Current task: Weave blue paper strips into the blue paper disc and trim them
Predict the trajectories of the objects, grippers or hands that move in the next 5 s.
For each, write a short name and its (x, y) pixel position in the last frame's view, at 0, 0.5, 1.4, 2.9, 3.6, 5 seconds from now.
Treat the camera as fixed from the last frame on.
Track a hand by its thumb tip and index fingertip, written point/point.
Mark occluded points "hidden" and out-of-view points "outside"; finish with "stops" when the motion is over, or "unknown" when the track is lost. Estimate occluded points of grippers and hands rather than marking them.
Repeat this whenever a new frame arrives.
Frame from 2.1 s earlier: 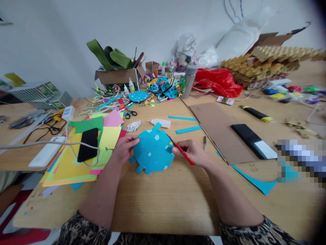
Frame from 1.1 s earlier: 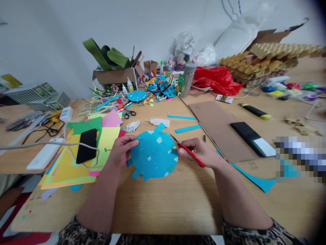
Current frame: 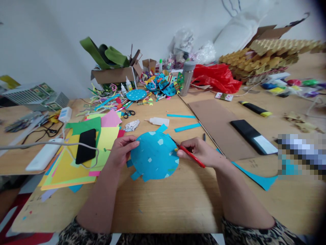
blue paper disc: (155, 155) (155, 155) (155, 156) (157, 130) stops
red-handled scissors: (187, 152) (188, 152) (190, 141) (184, 137) (179, 141) (182, 141)
left hand: (141, 143)/(138, 141) (141, 144)/(139, 142) (141, 144)/(139, 142) (152, 143)/(148, 146) stops
right hand: (176, 156)/(191, 157) (176, 156)/(193, 157) (178, 146)/(187, 150) (174, 135)/(177, 145) (169, 138)/(173, 147) (174, 133)/(173, 146)

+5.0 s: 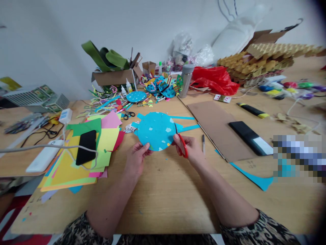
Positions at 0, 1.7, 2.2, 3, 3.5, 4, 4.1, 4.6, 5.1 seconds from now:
blue paper disc: (156, 131) (152, 137) (153, 142) (152, 144) (154, 145) (154, 147) (155, 146) (161, 134) (152, 132)
red-handled scissors: (181, 142) (180, 141) (180, 146) (179, 148) (180, 142) (180, 141) (181, 140) (186, 137) (179, 140)
left hand: (150, 144)/(146, 147) (137, 136)/(135, 139) (139, 137)/(138, 140) (139, 137)/(138, 139) (141, 138)/(138, 140) (140, 138)/(139, 139) (140, 137)/(139, 139) (147, 142)/(144, 145) (140, 138)/(138, 138)
right hand: (173, 135)/(172, 147) (171, 138)/(176, 147) (169, 143)/(178, 152) (167, 147)/(178, 154) (170, 140)/(180, 151) (169, 143)/(174, 147) (171, 141)/(177, 147) (178, 135)/(182, 144) (169, 139)/(172, 144)

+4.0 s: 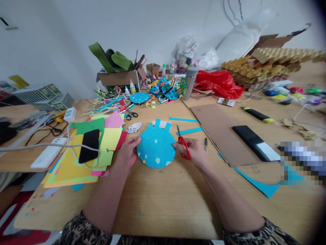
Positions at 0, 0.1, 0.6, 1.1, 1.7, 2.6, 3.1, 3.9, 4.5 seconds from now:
blue paper disc: (156, 148) (158, 147) (163, 136) (155, 133) (156, 134) (157, 135) (157, 135) (156, 136) (156, 138)
red-handled scissors: (183, 143) (184, 142) (189, 140) (183, 142) (182, 145) stops
left hand: (143, 138)/(141, 139) (143, 138)/(142, 139) (150, 143)/(147, 145) (143, 138)/(141, 139) (144, 138)/(141, 138) (144, 139)/(141, 139) (144, 139)/(140, 138) (143, 138)/(140, 138) (141, 139)/(139, 138)
right hand: (172, 144)/(177, 149) (174, 143)/(180, 149) (181, 137)/(184, 146) (172, 140)/(175, 146) (172, 141)/(176, 153) (174, 140)/(180, 154) (172, 141)/(177, 152) (173, 140)/(176, 151) (172, 143)/(182, 153)

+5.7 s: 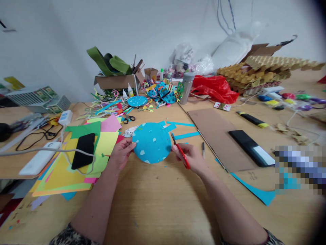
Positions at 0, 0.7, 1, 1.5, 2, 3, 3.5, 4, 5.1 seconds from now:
blue paper disc: (152, 143) (154, 147) (154, 147) (154, 147) (154, 148) (154, 150) (154, 150) stops
right hand: (170, 147)/(179, 158) (170, 149)/(180, 158) (171, 149)/(181, 161) (172, 149)/(181, 163) (173, 150)/(178, 162) (170, 152)/(179, 160) (171, 153)/(181, 161) stops

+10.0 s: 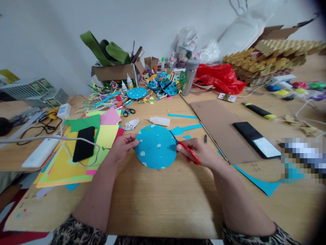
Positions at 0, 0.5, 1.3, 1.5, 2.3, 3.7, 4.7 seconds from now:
blue paper disc: (156, 146) (156, 149) (156, 148) (156, 148) (155, 156) stops
red-handled scissors: (186, 148) (185, 150) (185, 149) (185, 149) (192, 137) (180, 142) (174, 143)
short blue paper strip offcut: (177, 131) (177, 133) (177, 133) (176, 133) (189, 120) (177, 129) (169, 132)
left hand: (140, 142)/(139, 140) (141, 143)/(139, 142) (140, 142)/(138, 141) (140, 143)/(138, 141) (142, 148)/(139, 146) (146, 144)/(145, 133) (159, 146)/(164, 137)
right hand: (174, 149)/(188, 158) (174, 151)/(188, 158) (174, 150)/(186, 157) (173, 150)/(186, 157) (181, 135)/(185, 143) (176, 140)/(178, 145) (173, 146)/(176, 150)

